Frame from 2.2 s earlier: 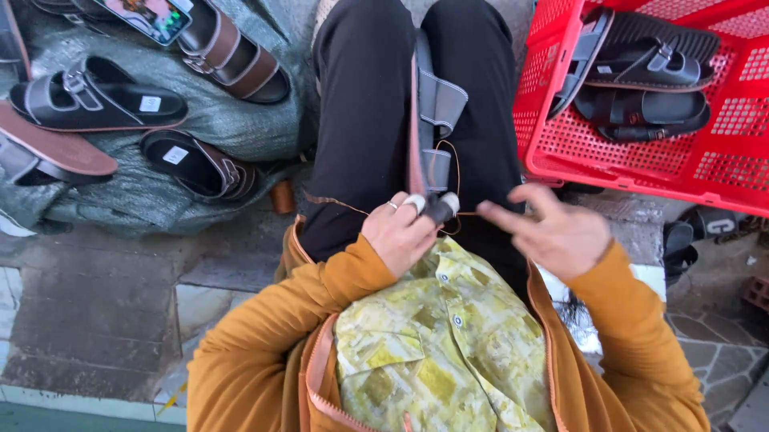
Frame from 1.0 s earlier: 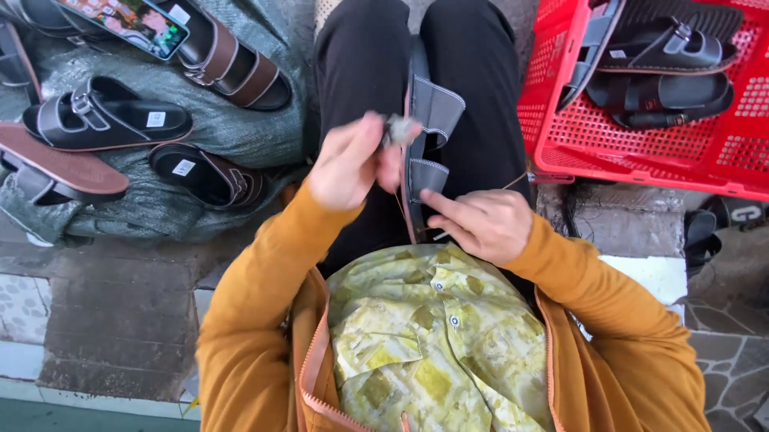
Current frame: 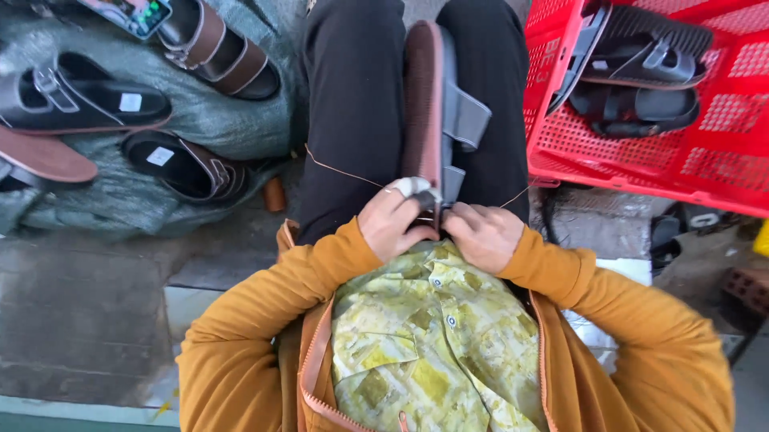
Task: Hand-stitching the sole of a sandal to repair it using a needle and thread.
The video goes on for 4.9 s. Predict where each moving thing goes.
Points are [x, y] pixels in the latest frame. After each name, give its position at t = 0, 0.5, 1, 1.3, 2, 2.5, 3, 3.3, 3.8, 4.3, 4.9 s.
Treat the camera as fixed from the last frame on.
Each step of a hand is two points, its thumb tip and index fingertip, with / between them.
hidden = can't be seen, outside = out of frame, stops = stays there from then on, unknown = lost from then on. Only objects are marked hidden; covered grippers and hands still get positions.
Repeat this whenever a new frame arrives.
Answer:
grey two-strap sandal with reddish-brown sole: [440, 124] [449, 130] [434, 123] [435, 126] [435, 123] [437, 127] [438, 124] [438, 138] [438, 135] [442, 131] [468, 133]
orange-brown stitching thread: [361, 180] [346, 209] [467, 218] [438, 223] [440, 218] [445, 221] [407, 220] [412, 206] [395, 199] [356, 191] [350, 217]
wooden-handled stitching awl: [446, 210] [468, 226] [526, 211] [474, 219] [446, 228] [449, 228] [456, 220] [464, 220] [476, 219] [439, 220] [489, 223]
left hand: [447, 236]/[434, 196] [431, 241]/[433, 223] [448, 231]/[437, 220] [435, 252]/[424, 253] [436, 242]/[424, 253] [431, 243]/[421, 252] [399, 228]/[392, 229] [372, 122]/[409, 127] [362, 147]/[355, 95] [448, 247]/[436, 186] [440, 244]/[454, 228]
right hand: [453, 228]/[444, 217] [457, 231]/[457, 210] [516, 233]/[493, 224] [474, 224]/[456, 215] [468, 227]/[453, 223] [467, 225]/[457, 218] [461, 229]/[456, 189] [442, 212]/[437, 191] [470, 226]/[441, 211] [452, 228]/[440, 216] [479, 232]/[482, 210]

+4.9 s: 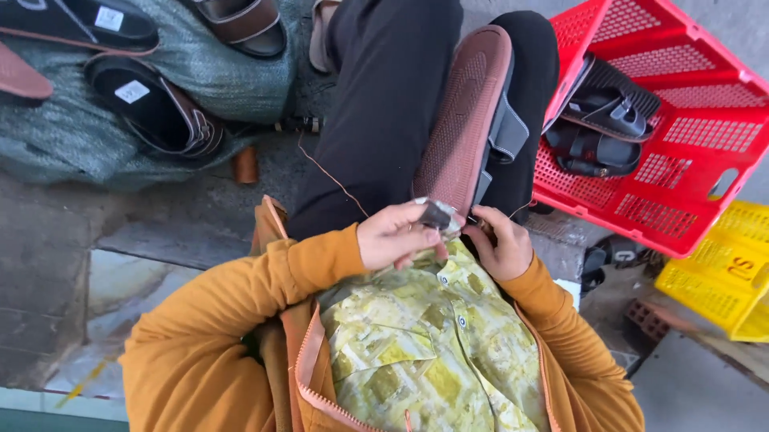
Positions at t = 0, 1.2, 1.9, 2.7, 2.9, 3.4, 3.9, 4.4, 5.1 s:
grey two-strap sandal with reddish-brown sole: [473, 130] [472, 124] [469, 125] [463, 113] [468, 108] [474, 112] [464, 117] [468, 132] [460, 133]
orange-brown stitching thread: [348, 194] [344, 198] [337, 181] [474, 209] [449, 208] [455, 211] [491, 191] [439, 177] [376, 149]
wooden-handled stitching awl: [478, 221] [449, 215] [459, 210] [517, 213] [466, 211] [467, 218] [553, 224] [507, 222] [453, 218]
left hand: [441, 234]/[456, 220] [451, 251]/[459, 165] [422, 229]/[412, 223] [455, 221]/[432, 215] [449, 226]/[441, 229] [446, 231]/[425, 235] [438, 231]/[403, 202] [446, 87]/[449, 144] [440, 237]/[435, 168]
right hand: [466, 229]/[474, 207] [469, 230]/[446, 210] [453, 221]/[459, 207] [511, 234]/[487, 205] [479, 224]/[464, 209] [489, 230]/[477, 213] [528, 228]/[569, 196] [453, 225]/[448, 204] [462, 224]/[458, 199]

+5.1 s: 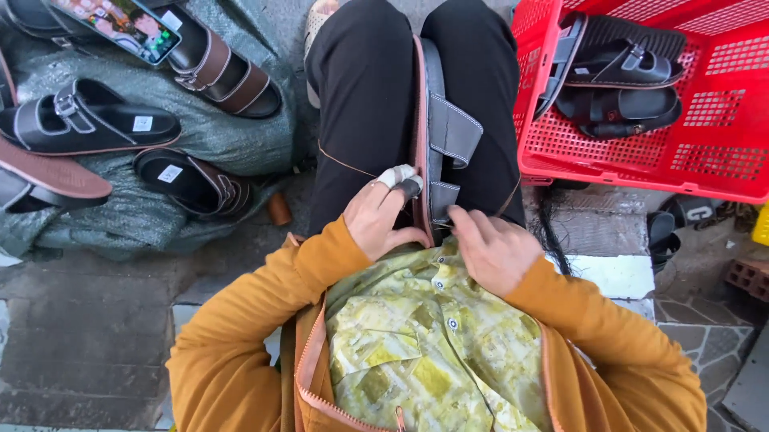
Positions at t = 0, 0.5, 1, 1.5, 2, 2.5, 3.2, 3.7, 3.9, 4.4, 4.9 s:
grey two-strap sandal with reddish-brown sole: [437, 139] [433, 132] [431, 132] [458, 130] [453, 136] [447, 143] [446, 132] [434, 133] [431, 134] [436, 136] [439, 121]
orange-brown stitching thread: [358, 170] [334, 203] [330, 223] [444, 224] [412, 225] [412, 198] [359, 179] [347, 181] [345, 184] [339, 224] [348, 201]
wooden-handled stitching awl: [447, 223] [454, 218] [442, 221] [480, 222] [461, 226] [486, 265] [447, 226] [443, 225] [442, 223] [445, 228] [489, 240]
left hand: [436, 243]/[418, 177] [423, 243]/[411, 230] [427, 233]/[414, 202] [442, 250]/[427, 255] [426, 244]/[406, 214] [386, 105]/[404, 151] [437, 240]/[418, 179] [441, 240]/[428, 185] [438, 239]/[417, 199] [426, 239]/[419, 208] [441, 238]/[433, 237]
right hand: [458, 227]/[449, 204] [448, 230]/[450, 205] [464, 235]/[446, 218] [479, 238]/[462, 223] [468, 245]/[462, 204] [462, 261]/[446, 256] [473, 237]/[445, 217] [460, 231]/[440, 214] [447, 229]/[440, 220] [464, 239]/[448, 224] [466, 250]/[455, 220]

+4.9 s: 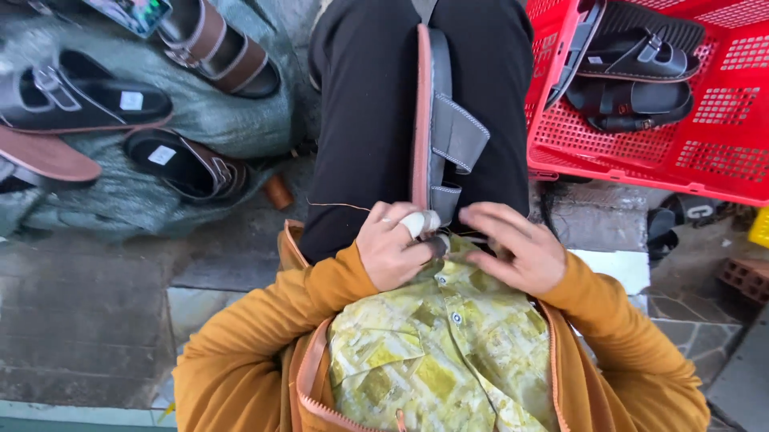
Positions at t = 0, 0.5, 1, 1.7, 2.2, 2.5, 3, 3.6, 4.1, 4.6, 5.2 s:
grey two-strap sandal with reddish-brown sole: [441, 130] [480, 126] [463, 133] [476, 132] [470, 142] [506, 143] [482, 126] [482, 126] [482, 126] [464, 128] [458, 126]
orange-brown stitching thread: [351, 206] [360, 200] [503, 211] [526, 216] [467, 209] [478, 217] [450, 184] [455, 195] [390, 192] outside [333, 214]
wooden-handled stitching awl: [495, 246] [485, 245] [476, 244] [477, 240] hidden hidden hidden hidden [511, 220] [495, 222] [495, 222]
red thread snips: [543, 176] [543, 176] [543, 176] [543, 176] [514, 177] [508, 183] [542, 208] [451, 206] [478, 206] [462, 209] [461, 212]
left hand: [445, 245]/[437, 243] [463, 274]/[438, 263] [406, 220]/[390, 237] [425, 243]/[387, 216] [421, 248]/[392, 227] [446, 239]/[433, 231] [435, 205]/[421, 197] [460, 202]/[449, 192] [403, 162]/[389, 83] [417, 235]/[411, 201] [419, 225]/[405, 215]
right hand: [471, 256]/[459, 226] [452, 254]/[446, 245] [464, 251]/[461, 216] [460, 237]/[450, 237] [527, 198]/[528, 181] [520, 182]/[519, 186] [530, 216]/[540, 199] [446, 212]/[446, 199] [471, 219]/[474, 192] [457, 222]/[454, 197] [455, 225]/[454, 200]

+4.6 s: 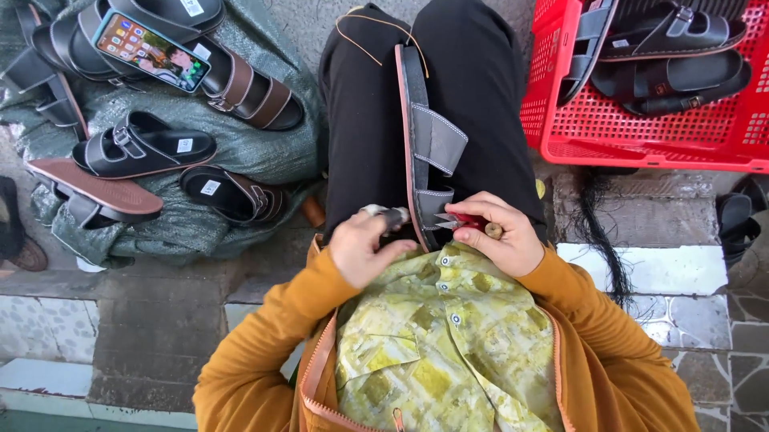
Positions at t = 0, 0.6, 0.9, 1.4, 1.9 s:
grey two-strap sandal with reddish-brown sole: [425, 146] [422, 145] [425, 143] [402, 157] [423, 172]
orange-brown stitching thread: [379, 22] [333, 238] [335, 240] [328, 250] [322, 250]
red thread snips: [460, 221] [460, 223] [460, 226] [445, 238] hidden
left hand: [416, 250]/[407, 218] [420, 240]/[406, 232] [435, 238]/[417, 227] [453, 232]/[411, 228] [446, 251]/[391, 186]
right hand: [455, 234]/[449, 210] [453, 238]/[449, 212] [454, 237]/[456, 206] [461, 215]/[451, 204] [533, 203]/[533, 183]

